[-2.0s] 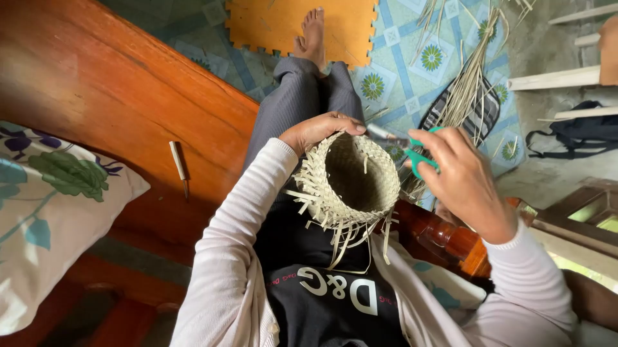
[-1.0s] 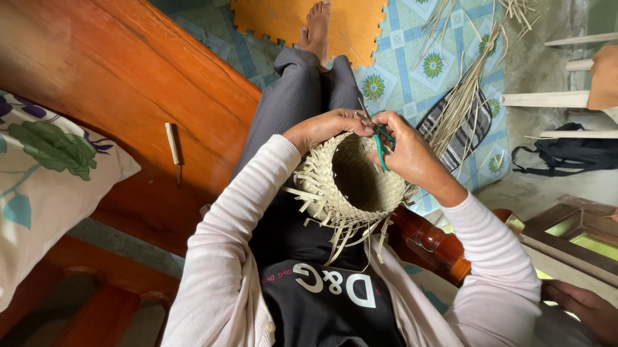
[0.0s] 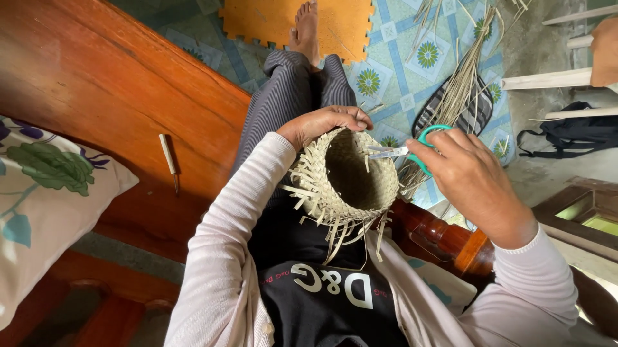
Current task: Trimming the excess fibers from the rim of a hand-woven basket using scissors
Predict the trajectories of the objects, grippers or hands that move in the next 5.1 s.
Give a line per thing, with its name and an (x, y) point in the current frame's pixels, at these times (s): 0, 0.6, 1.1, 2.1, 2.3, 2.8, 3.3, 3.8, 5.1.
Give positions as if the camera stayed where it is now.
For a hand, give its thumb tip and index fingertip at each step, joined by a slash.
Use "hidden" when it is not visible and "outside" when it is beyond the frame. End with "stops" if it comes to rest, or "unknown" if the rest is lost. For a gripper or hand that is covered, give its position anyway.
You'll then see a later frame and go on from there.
green-handled scissors: (409, 150) (398, 146) (396, 149) (392, 148) (393, 147) (405, 147) (398, 149) (394, 150) (391, 152)
right hand: (435, 157)/(412, 146) (416, 144)/(402, 144) (412, 150)/(402, 148) (401, 148)/(396, 145) (413, 139)/(395, 142) (443, 148)/(410, 140) (425, 138)/(402, 141) (407, 149)/(397, 149) (408, 152)/(398, 148)

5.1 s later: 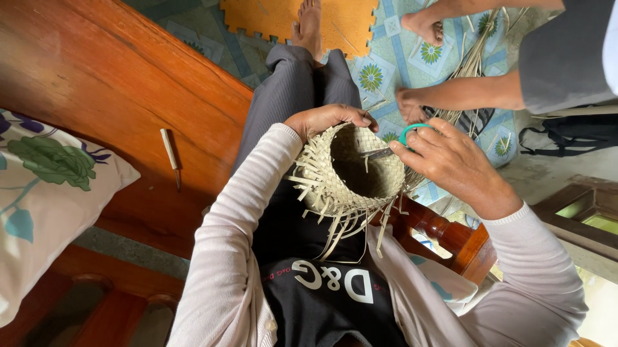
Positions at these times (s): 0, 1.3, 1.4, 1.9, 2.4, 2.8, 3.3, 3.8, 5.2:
left hand: (369, 118)/(371, 120) (365, 123)/(376, 131) (366, 122)/(376, 131) (371, 119)/(374, 119) (372, 120)/(376, 118) (373, 123)/(378, 120) (370, 122)/(375, 121) (371, 123)/(377, 121) (360, 116)/(374, 116)
right hand: (412, 150)/(402, 145) (422, 140)/(400, 144) (425, 138)/(401, 143) (407, 147)/(402, 148) (409, 149)/(401, 149) (409, 149)/(401, 149) (408, 151)/(402, 151) (406, 151)/(399, 153) (389, 156)/(395, 131)

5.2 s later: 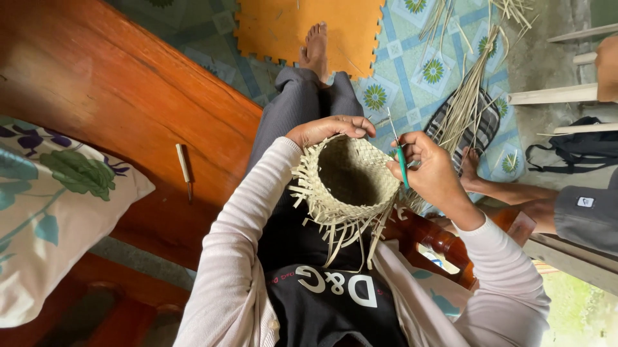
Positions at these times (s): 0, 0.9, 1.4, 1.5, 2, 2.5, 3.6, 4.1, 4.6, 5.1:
woven straw basket: (351, 183) (356, 185) (358, 187) (360, 187) (358, 187) (357, 184) (363, 175) (349, 163) (347, 173) (350, 180)
green-handled scissors: (399, 151) (391, 158) (386, 159) (386, 159) (387, 158) (394, 142) (418, 143) (403, 118) (405, 156) (407, 152)
left hand: (361, 127)/(374, 127) (372, 134)/(377, 137) (369, 143)/(380, 141) (374, 139)/(379, 140) (372, 139)/(379, 141) (370, 134)/(381, 136) (358, 129)/(378, 123) (353, 100)/(364, 89) (330, 110)/(351, 93) (366, 129)/(377, 127)
right hand: (389, 165)/(395, 141) (411, 156)/(392, 150) (407, 158)/(387, 155) (408, 158)/(387, 155) (406, 155)/(389, 154) (384, 160)/(391, 128) (409, 159)/(413, 141) (396, 135)/(401, 112) (396, 174)/(403, 152) (398, 168)/(405, 146)

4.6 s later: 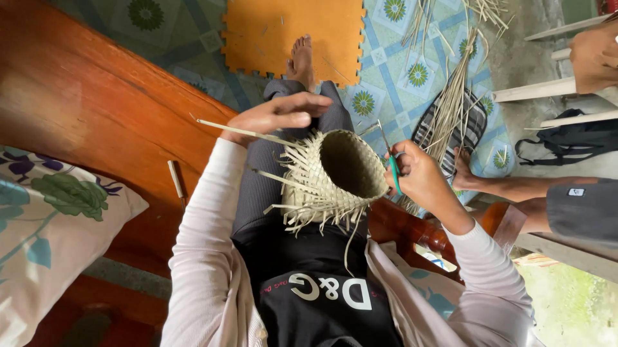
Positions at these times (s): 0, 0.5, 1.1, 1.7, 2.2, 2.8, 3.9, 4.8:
woven straw basket: (336, 178) (339, 185) (341, 181) (336, 190) (338, 193) (334, 187) (339, 179) (334, 179)
green-handled scissors: (390, 158) (392, 153) (389, 136) (380, 156) (387, 164) (379, 161) (395, 149) (388, 156)
left hand: (311, 118)/(331, 101) (349, 134)/(361, 132) (343, 125)/(347, 133) (339, 140)/(362, 140) (309, 124)/(323, 104) (349, 168)/(350, 177) (360, 173)/(359, 188) (362, 167)/(363, 168)
right hand: (383, 176)/(388, 154) (385, 170)/(390, 148) (385, 155)/(393, 129) (395, 162)/(381, 142) (375, 173)/(382, 155) (369, 174)/(381, 151) (381, 163)/(391, 142) (375, 168)/(385, 148)

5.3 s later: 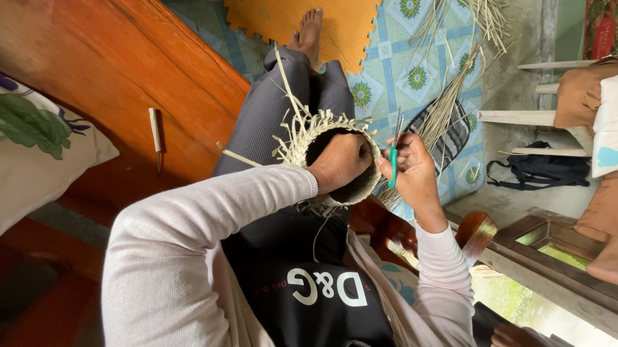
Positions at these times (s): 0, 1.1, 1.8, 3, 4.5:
woven straw basket: (334, 166) (341, 164) (341, 164) (333, 185) (331, 181)
green-handled scissors: (394, 150) (401, 143) (404, 142) (407, 156) (395, 156)
left hand: (369, 155)/(365, 159) (372, 149)/(372, 154) (390, 133)/(383, 116) (361, 126)/(359, 141) (367, 122)/(365, 136)
right hand: (378, 160)/(392, 142) (385, 153)/(398, 136) (386, 150)/(398, 133) (425, 163)/(412, 145) (412, 159)/(400, 155)

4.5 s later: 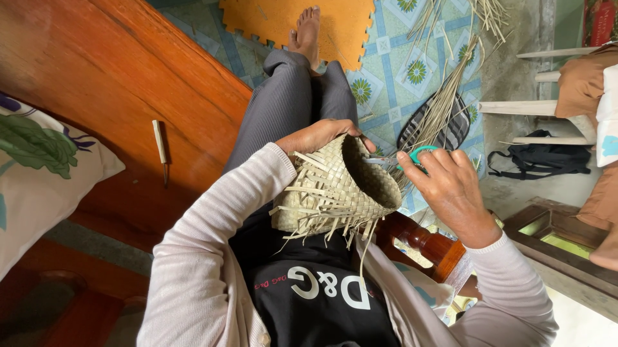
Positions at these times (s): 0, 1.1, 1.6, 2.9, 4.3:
woven straw basket: (338, 189) (337, 191) (333, 190) (349, 185) (357, 178)
green-handled scissors: (400, 160) (395, 164) (384, 164) (404, 148) (394, 146)
left hand: (372, 129)/(370, 142) (355, 128)/(367, 132) (348, 127)/(362, 130) (346, 78)/(358, 59) (355, 146)/(350, 132)
right hand: (417, 163)/(406, 159) (411, 167)/(398, 162) (396, 164)/(388, 162) (391, 166)/(398, 144) (388, 161)/(390, 138)

